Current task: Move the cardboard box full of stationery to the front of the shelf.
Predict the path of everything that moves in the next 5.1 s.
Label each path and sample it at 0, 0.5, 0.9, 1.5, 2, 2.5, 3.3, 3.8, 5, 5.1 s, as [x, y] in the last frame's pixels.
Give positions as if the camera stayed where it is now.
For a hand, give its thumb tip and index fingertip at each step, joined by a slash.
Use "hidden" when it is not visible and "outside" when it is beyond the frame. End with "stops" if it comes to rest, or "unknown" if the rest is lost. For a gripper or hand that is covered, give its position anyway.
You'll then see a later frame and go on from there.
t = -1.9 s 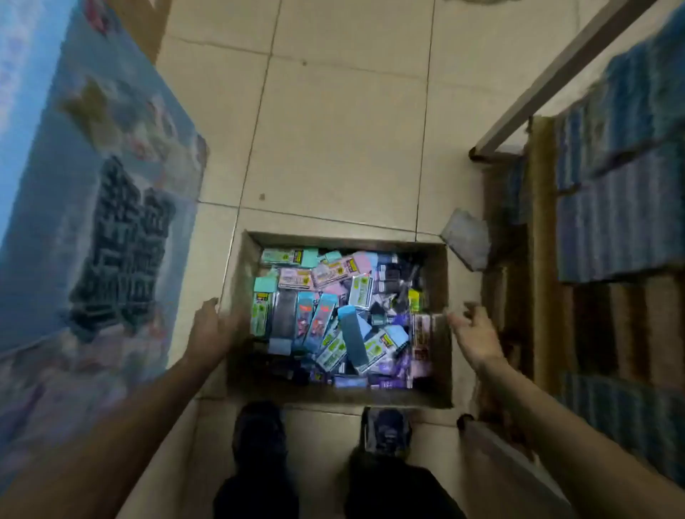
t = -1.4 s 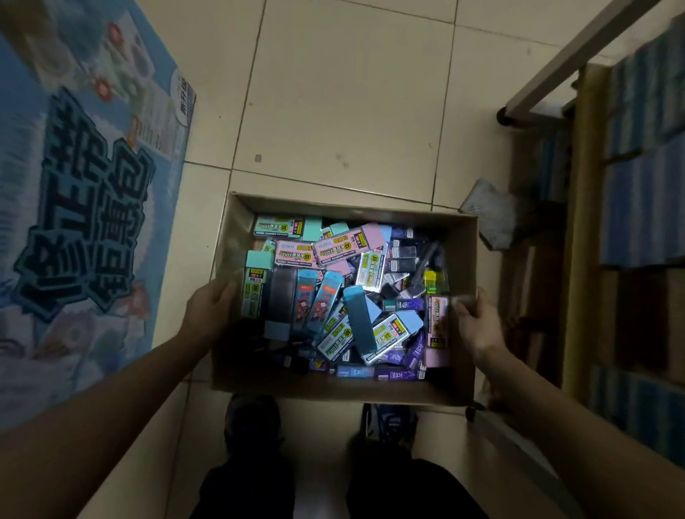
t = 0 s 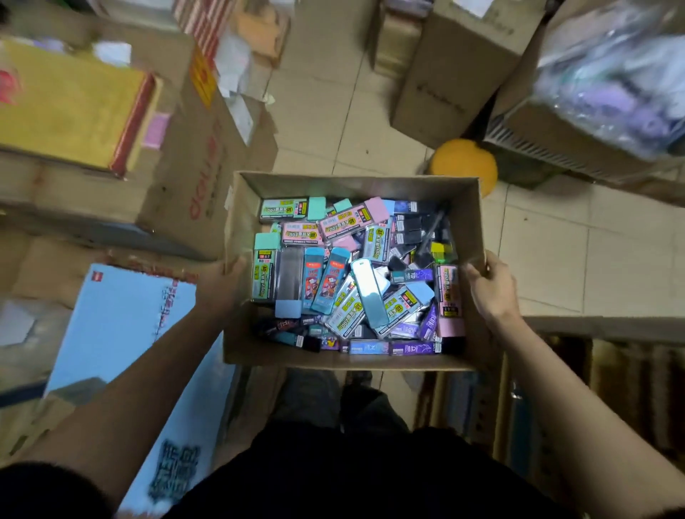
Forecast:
cardboard box of stationery: [355, 272] [335, 45] outside outside outside outside outside outside outside outside
left hand: [246, 254]/[248, 268] outside/[216, 25] outside outside outside outside outside outside outside outside
right hand: [466, 264]/[464, 264] [436, 47]/[434, 48] outside outside outside outside outside outside outside outside

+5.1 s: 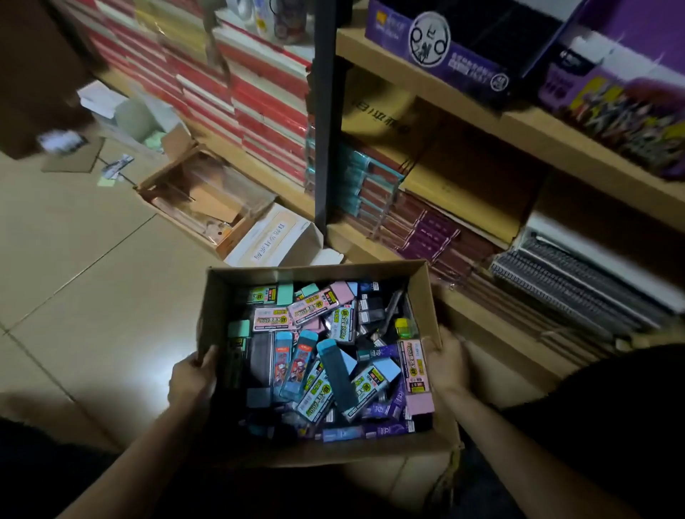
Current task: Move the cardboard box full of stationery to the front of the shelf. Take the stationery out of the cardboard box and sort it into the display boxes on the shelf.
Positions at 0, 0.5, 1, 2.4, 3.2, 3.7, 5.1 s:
cardboard box of stationery: [323, 362] [342, 393] [328, 362] [374, 289] stops
teal pencil lead case: [337, 375] [337, 375] [337, 375] [334, 374] [345, 368] [377, 366] [605, 98]
teal pencil lead case: [300, 365] [300, 365] [300, 365] [312, 357] [310, 357] [316, 335] [423, 56]
clear lead case with light blue cap: [260, 368] [260, 368] [260, 368] [296, 367] [293, 368] [299, 350] [393, 98]
light purple display box: [623, 86] [623, 86] hidden hidden hidden hidden outside
left hand: [214, 344]/[216, 362] [231, 348]/[229, 362] [237, 342]/[234, 353] [312, 377]/[292, 362] [305, 378]/[299, 360] [317, 361]/[315, 344] [450, 81]/[436, 67]
right hand: [428, 339]/[422, 336] [452, 360]/[441, 358] [424, 345]/[416, 343] [329, 374]/[352, 349] [334, 363]/[343, 361] [364, 360]/[369, 355] [609, 112]/[647, 39]

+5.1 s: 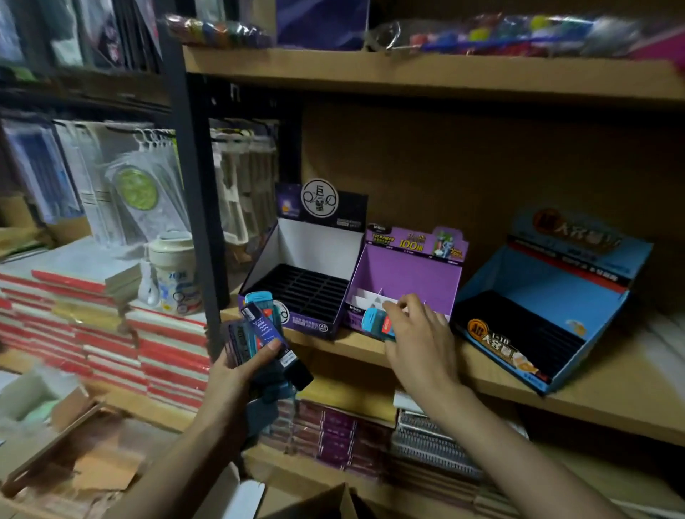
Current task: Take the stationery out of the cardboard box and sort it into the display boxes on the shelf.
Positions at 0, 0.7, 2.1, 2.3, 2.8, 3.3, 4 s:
teal pencil lead case: [383, 324] [415, 273] [371, 271] stops
teal pencil lead case: [268, 332] [283, 321] [310, 333] [308, 334] [220, 312] [213, 319] [222, 317]
clear lead case with light blue cap: [246, 369] [265, 360] [290, 371] [288, 364] [197, 340] [190, 352] [200, 351]
slim dark blue lead case: [276, 346] [292, 336] [312, 329] [346, 308] [292, 234] [287, 236] [283, 248]
left hand: [281, 348]/[277, 336] [293, 340]/[288, 328] [319, 349]/[324, 342] [319, 352]/[318, 333] [235, 329]/[236, 308] [224, 334]/[221, 311] [233, 332]/[232, 313]
right hand: [386, 333]/[384, 297] [417, 247]/[409, 252] [324, 360]/[333, 350] [361, 331]/[363, 320] [294, 223]/[302, 213] [282, 233]/[287, 225] [277, 233]/[287, 247]

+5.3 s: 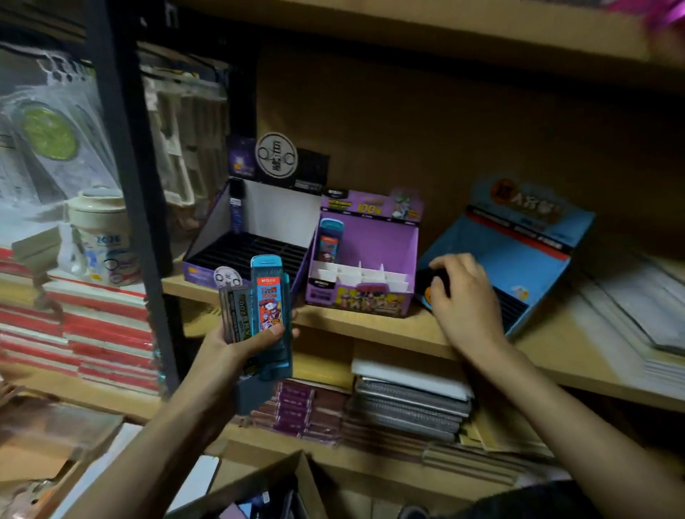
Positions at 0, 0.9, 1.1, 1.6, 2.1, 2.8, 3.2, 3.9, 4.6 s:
teal pencil lead case: [271, 310] [281, 321] [273, 319] [303, 324] [323, 276] [347, 236] [340, 243] [341, 232] [341, 232]
teal pencil lead case: hidden hidden hidden hidden [293, 322] [284, 324] [285, 323] [366, 227] [343, 246]
clear lead case with light blue cap: [242, 340] [248, 352] [241, 356] [271, 355] [266, 345] [259, 347] [259, 347] [260, 349] [266, 351]
blue display box: [508, 260] [512, 278] stops
left hand: [280, 334]/[273, 308] [292, 346]/[293, 319] [286, 347]/[284, 320] [315, 352]/[309, 324] [302, 343]/[300, 318] [291, 339]/[289, 313] [292, 336]/[291, 311] [274, 322]/[285, 299] [285, 325]/[290, 312]
right hand: [434, 276]/[430, 264] [365, 294]/[361, 274] [354, 295]/[347, 274] [300, 316]/[309, 299] [322, 269]/[327, 253] [346, 236]/[353, 227] [346, 239]/[354, 232] [385, 218]/[382, 208] [346, 246]/[354, 245]

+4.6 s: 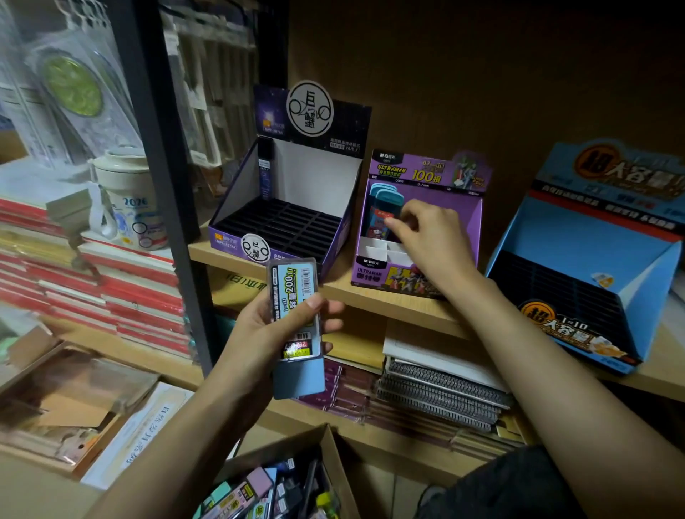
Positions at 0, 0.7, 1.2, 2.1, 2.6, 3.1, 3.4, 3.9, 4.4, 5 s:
clear lead case with light blue cap: [295, 326] [234, 281] [427, 290] [529, 230] [518, 234] [528, 233] stops
blue display box: [586, 257] [586, 257] [586, 257] [569, 262] [565, 260] [554, 263] stops
left hand: [318, 301]/[322, 288] [204, 240]/[217, 242] [420, 329]/[404, 338] [514, 330]/[531, 299] [514, 330]/[527, 301] [324, 428]/[325, 421] outside outside outside outside
right hand: [387, 216]/[395, 216] [275, 300]/[280, 312] [444, 269]/[452, 225] [549, 223]/[555, 205] [532, 229]/[549, 246] [444, 321]/[440, 319] [327, 482]/[327, 483] outside/[319, 516] outside outside

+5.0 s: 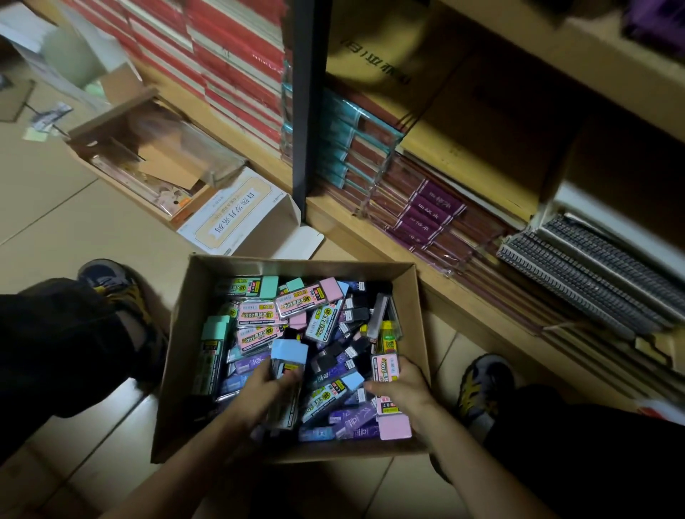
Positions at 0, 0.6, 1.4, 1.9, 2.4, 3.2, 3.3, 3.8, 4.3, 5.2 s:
pink lead case: [390, 396] [414, 339] [383, 376] [401, 367] [535, 252] outside outside outside outside outside
bunch of blue lead cases: [285, 383] [303, 357] [271, 372] [283, 353] [371, 294] hidden outside hidden hidden hidden
slim purple lead case: [359, 419] [385, 387] [351, 398] [356, 385] [405, 279] outside outside outside outside outside
left hand: [298, 371]/[297, 364] [321, 338]/[321, 321] [295, 357]/[285, 340] [306, 337]/[294, 317] [392, 263]/[387, 243] outside outside outside outside outside
right hand: [364, 390]/[375, 368] [379, 337]/[380, 306] [364, 366]/[372, 349] [375, 373]/[372, 338] [447, 244]/[448, 188] [633, 2]/outside outside outside outside outside

